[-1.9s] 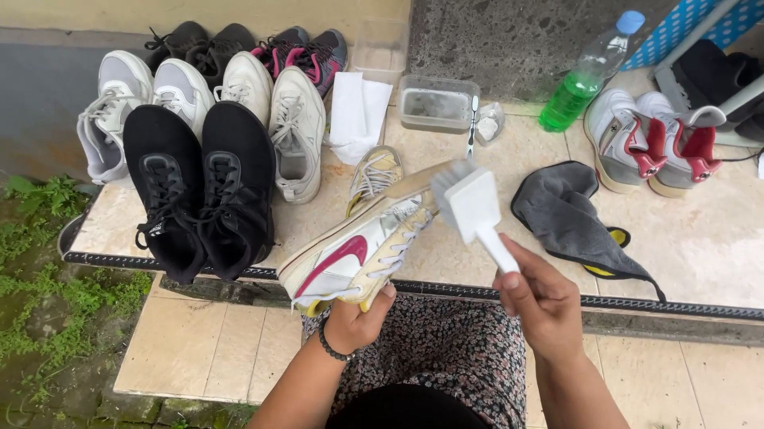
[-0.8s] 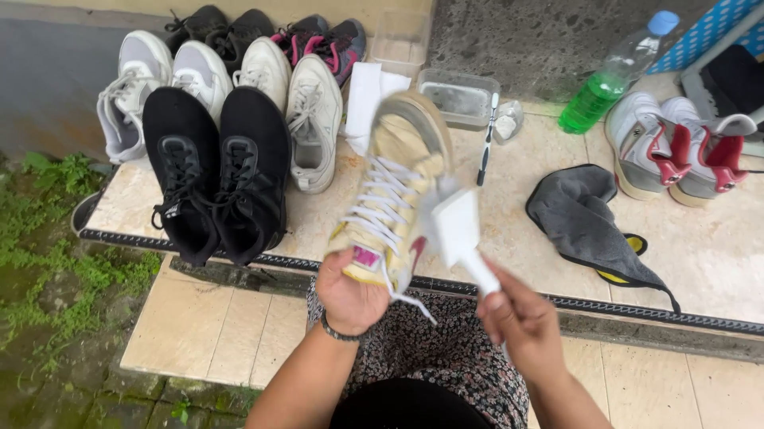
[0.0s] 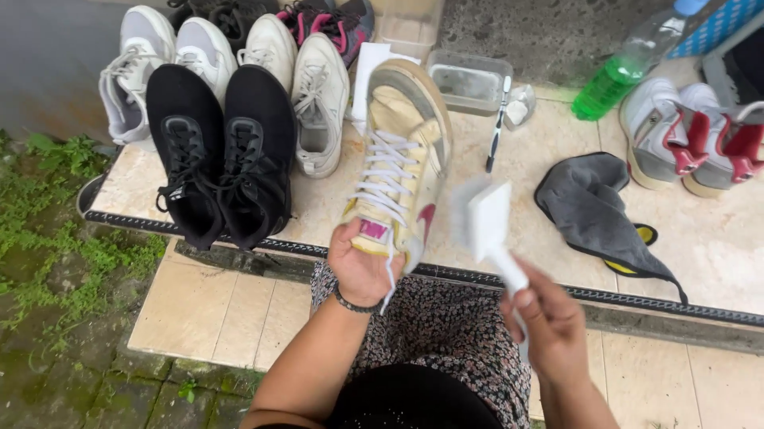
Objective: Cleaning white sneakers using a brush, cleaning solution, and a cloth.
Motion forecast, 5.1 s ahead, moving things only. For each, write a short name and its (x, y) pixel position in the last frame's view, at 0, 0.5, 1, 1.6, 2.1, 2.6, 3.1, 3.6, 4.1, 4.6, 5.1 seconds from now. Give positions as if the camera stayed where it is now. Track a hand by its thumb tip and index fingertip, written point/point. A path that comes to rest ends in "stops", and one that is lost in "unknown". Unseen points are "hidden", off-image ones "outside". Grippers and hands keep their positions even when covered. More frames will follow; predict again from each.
white and yellow sneaker with pink swoosh: (400, 167) (392, 171) (382, 169) (393, 175) (399, 176) (407, 179) (432, 185) (406, 176) (476, 177) (467, 199) (427, 199)
white scrub brush: (493, 236) (474, 254) (460, 275) (483, 253) (476, 256) (485, 234) (512, 248) (537, 250) (559, 217) (577, 204) (552, 250)
left hand: (358, 223)/(385, 196) (349, 224)/(379, 191) (338, 215)/(360, 175) (349, 214)/(381, 179) (335, 209)/(399, 178) (354, 215)/(407, 181) (355, 223)/(408, 188) (313, 207)/(390, 164) (392, 202)/(471, 206) (454, 255)/(457, 211) (439, 215)/(436, 210)
right hand: (521, 299)/(515, 261) (504, 316)/(498, 278) (498, 329)/(489, 294) (518, 317)/(512, 279) (506, 317)/(499, 284) (503, 297)/(498, 260) (529, 312)/(527, 274) (492, 308)/(496, 315) (512, 273)/(512, 247) (516, 271)/(549, 273) (579, 315)/(548, 286)

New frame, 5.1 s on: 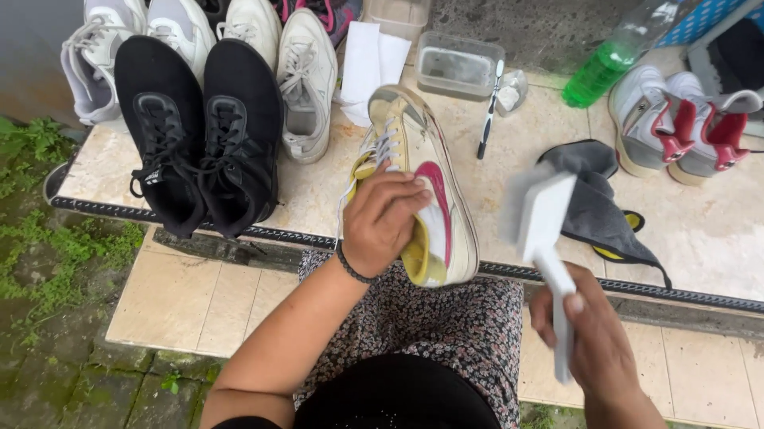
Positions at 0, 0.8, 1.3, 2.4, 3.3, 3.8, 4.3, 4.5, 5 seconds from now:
white and yellow sneaker with pink swoosh: (418, 185) (407, 161) (407, 166) (414, 150) (487, 195) (474, 201) (480, 202) (452, 165) (486, 181)
white scrub brush: (544, 236) (470, 241) (463, 240) (465, 274) (541, 231) (530, 215) (541, 210) (521, 241) (552, 199)
left hand: (430, 202)/(426, 196) (443, 203)/(429, 208) (403, 201)/(424, 187) (380, 159)/(410, 132) (470, 175)/(489, 153) (469, 189)/(482, 164) (461, 181)/(481, 158) (427, 152)/(440, 133) (455, 163)/(475, 137)
right hand: (572, 301)/(539, 272) (499, 293)/(481, 250) (493, 298)/(475, 257) (505, 338)/(483, 295) (556, 310)/(554, 261) (574, 286)/(552, 235) (578, 285)/(558, 237) (547, 295)/(532, 258) (589, 274)/(568, 232)

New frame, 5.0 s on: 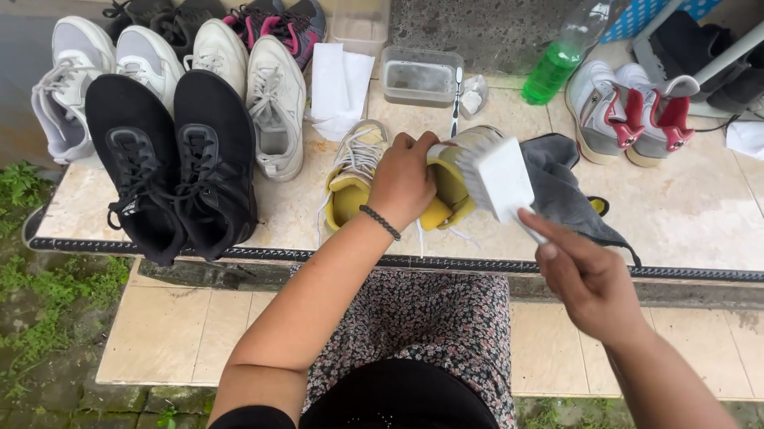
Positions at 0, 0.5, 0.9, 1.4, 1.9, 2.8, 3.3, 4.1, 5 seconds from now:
white and yellow sneaker with pink swoosh: (454, 181) (479, 196) (506, 201) (494, 209) (415, 167) (396, 167) (385, 171) (384, 203) (383, 220)
white scrub brush: (507, 191) (526, 174) (535, 160) (526, 180) (480, 166) (435, 176) (433, 188) (476, 218) (460, 224)
left hand: (423, 167)/(438, 141) (451, 178)/(461, 141) (462, 185)/(470, 153) (462, 178)/(462, 163) (391, 156)/(396, 143) (375, 145)/(373, 137) (357, 155)/(356, 149) (355, 176)/(336, 161) (370, 213)/(331, 184)
right hand: (548, 256)/(525, 219) (587, 231)/(550, 198) (605, 203)/(560, 173) (599, 204)/(550, 191) (533, 213)/(503, 186) (459, 213)/(452, 186) (456, 223)/(452, 197) (492, 248)/(484, 232) (477, 253)/(470, 235)

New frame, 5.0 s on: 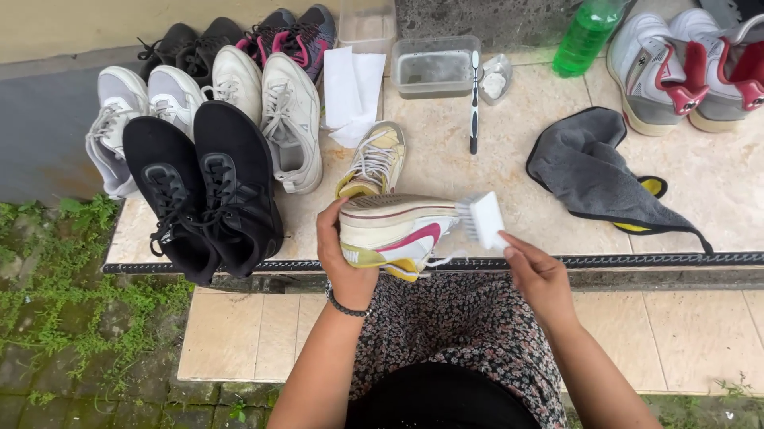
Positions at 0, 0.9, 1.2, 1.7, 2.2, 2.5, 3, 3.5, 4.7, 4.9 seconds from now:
white and yellow sneaker with pink swoosh: (398, 232) (411, 232) (409, 233) (410, 242) (412, 245) (405, 245) (403, 240) (434, 245) (437, 238) (439, 239)
white scrub brush: (487, 224) (496, 211) (453, 234) (456, 237) (459, 234) (450, 260) (458, 244) (576, 206) (500, 226) (508, 204)
left hand: (384, 226)/(342, 201) (397, 232)/(361, 206) (400, 233)/(361, 207) (406, 247)/(363, 221) (418, 272)/(372, 244) (420, 270)/(362, 238) (403, 255)/(347, 225) (380, 264)/(357, 236) (384, 274)/(415, 237) (388, 274)/(414, 236)
right hand: (507, 254)/(499, 235) (514, 240)/(504, 222) (482, 269)/(474, 247) (487, 267)/(477, 247) (487, 264)/(474, 247) (484, 289)/(470, 267) (485, 272)/(475, 252) (541, 239)/(552, 251) (533, 257)/(527, 267) (545, 234)/(542, 244)

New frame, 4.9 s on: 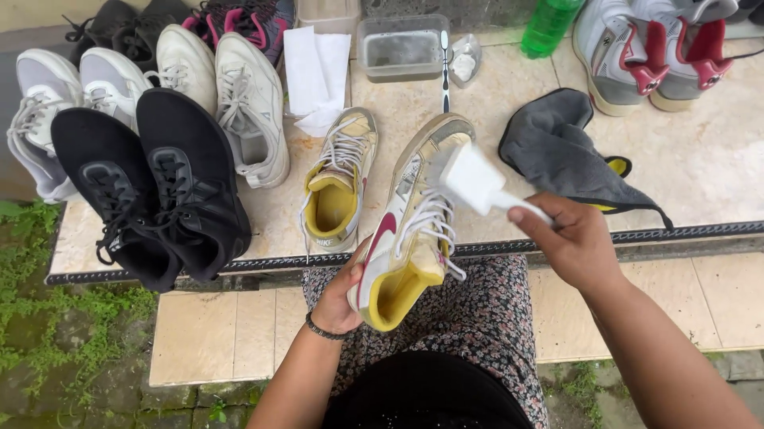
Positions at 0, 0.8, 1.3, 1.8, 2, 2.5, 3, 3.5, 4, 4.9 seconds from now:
white and yellow sneaker with pink swoosh: (412, 224) (407, 217) (415, 221) (403, 216) (409, 220) (402, 222) (409, 226) (408, 218) (418, 228) (426, 239)
white scrub brush: (479, 185) (497, 192) (480, 197) (493, 187) (476, 200) (494, 192) (469, 203) (489, 197) (493, 201) (527, 164)
left hand: (361, 263)/(386, 222) (360, 274)/(392, 226) (367, 281)/(389, 230) (357, 273)/(384, 221) (362, 280)/(386, 220) (361, 280)/(382, 230) (363, 284)/(394, 230) (351, 268)/(392, 236) (356, 258)/(410, 254) (382, 272)/(411, 243)
right hand: (516, 214)/(513, 223) (533, 221)/(523, 219) (513, 218)/(512, 223) (531, 209)/(536, 226) (510, 226)/(507, 240) (528, 216)/(531, 235) (503, 227)/(497, 238) (530, 215)/(519, 211) (523, 201)/(517, 183) (553, 168)/(558, 151)

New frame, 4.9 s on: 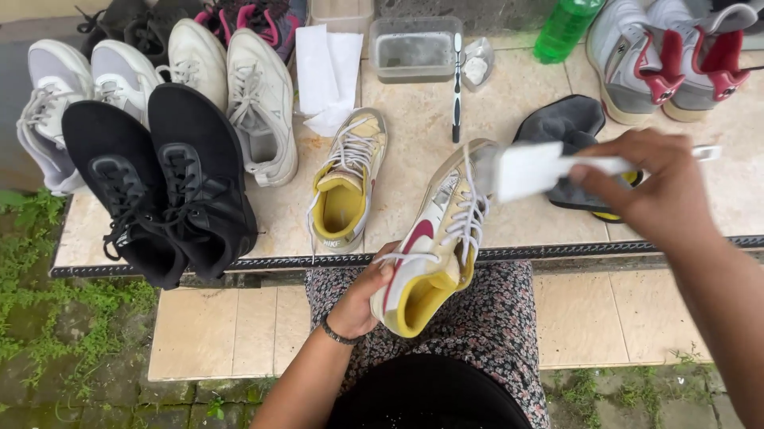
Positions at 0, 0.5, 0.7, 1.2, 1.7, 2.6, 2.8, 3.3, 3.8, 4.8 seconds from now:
white and yellow sneaker with pink swoosh: (438, 241) (434, 233) (433, 234) (419, 214) (426, 205) (420, 219) (421, 213) (432, 219) stops
white scrub brush: (543, 169) (491, 252) (544, 158) (474, 247) (481, 236) (509, 201) (459, 272) (481, 234) (522, 181) (412, 49)
left hand: (394, 272)/(422, 244) (413, 286)/(404, 236) (398, 284)/(405, 238) (361, 251)/(412, 259) (375, 251)/(421, 246) (390, 241)/(440, 233) (391, 233)/(431, 221) (399, 241)/(444, 248) (382, 245)/(425, 250) (398, 241)/(432, 233)
right hand: (571, 174)/(576, 157) (512, 251)/(507, 228) (564, 167)/(573, 151) (499, 249)/(496, 227) (511, 238)/(506, 216) (531, 208)/(534, 197) (492, 272)/(489, 255) (507, 237)/(508, 222) (543, 196)/(550, 188) (415, 68)/(423, 52)

